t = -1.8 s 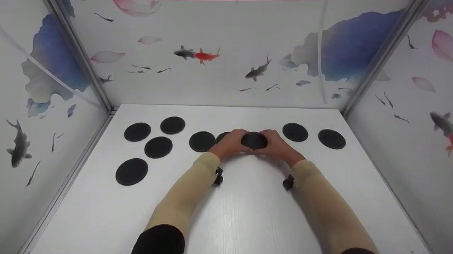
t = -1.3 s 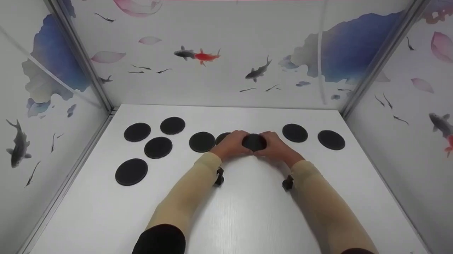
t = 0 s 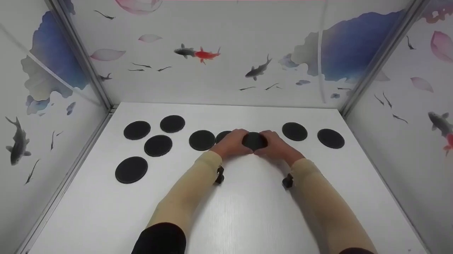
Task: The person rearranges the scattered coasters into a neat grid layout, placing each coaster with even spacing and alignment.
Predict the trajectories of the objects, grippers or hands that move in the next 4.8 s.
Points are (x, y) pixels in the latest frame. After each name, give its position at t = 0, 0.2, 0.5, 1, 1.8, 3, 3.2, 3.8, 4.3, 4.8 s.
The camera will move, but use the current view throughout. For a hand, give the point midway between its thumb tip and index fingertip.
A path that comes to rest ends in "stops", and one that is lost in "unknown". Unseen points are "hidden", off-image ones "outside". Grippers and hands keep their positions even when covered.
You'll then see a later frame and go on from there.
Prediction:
left hand: (255, 145) (255, 145) (255, 145) (254, 146) (239, 141) (205, 155) stops
right hand: (259, 145) (259, 145) (259, 146) (260, 145) (265, 143) (271, 147) (272, 147) (289, 140) (323, 133) (330, 136)

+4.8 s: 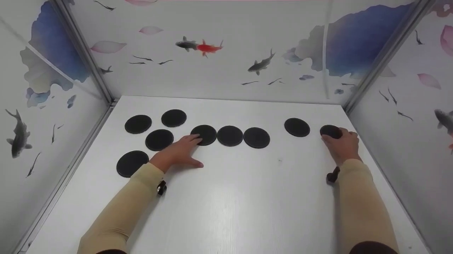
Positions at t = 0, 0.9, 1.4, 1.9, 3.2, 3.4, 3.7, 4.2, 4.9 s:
round black coaster: (333, 133) (332, 134) (331, 134) (329, 130) (291, 135) (285, 137) (278, 142) (267, 150) (261, 158)

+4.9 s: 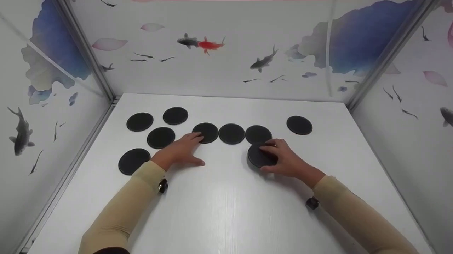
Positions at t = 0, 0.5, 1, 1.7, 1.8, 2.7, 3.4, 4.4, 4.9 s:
left hand: (208, 150) (208, 150) (208, 150) (208, 150) (208, 150) (208, 150) (208, 150) (208, 150) (189, 139)

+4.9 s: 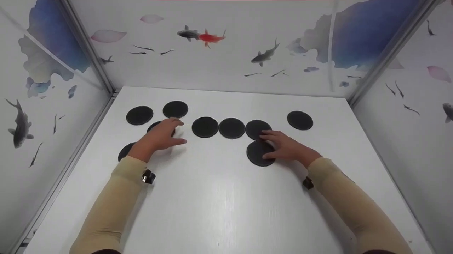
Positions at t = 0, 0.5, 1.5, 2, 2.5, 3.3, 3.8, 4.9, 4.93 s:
round black coaster: (161, 131) (161, 131) (161, 130) (162, 131) (164, 129) (179, 131) (197, 137) (218, 144) (218, 144)
left hand: (189, 134) (166, 132) (168, 133) (168, 132) (169, 131) (186, 133) (202, 139) (223, 146) (223, 147)

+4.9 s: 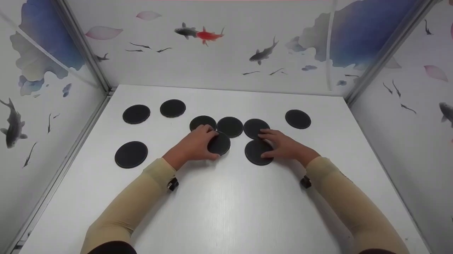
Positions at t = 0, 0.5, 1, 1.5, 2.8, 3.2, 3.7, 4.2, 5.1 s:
round black coaster: (217, 143) (224, 147) (227, 149) stops
left hand: (222, 146) (228, 149) (233, 151) (235, 152) (236, 153) (236, 153) (236, 152) (217, 142) (149, 142)

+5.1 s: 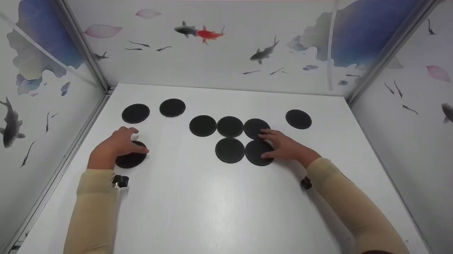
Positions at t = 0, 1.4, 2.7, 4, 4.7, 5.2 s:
round black coaster: (130, 155) (132, 153) (145, 146) (187, 145) (197, 145) (199, 146)
left hand: (148, 142) (137, 154) (148, 149) (189, 147) (200, 144) (202, 145)

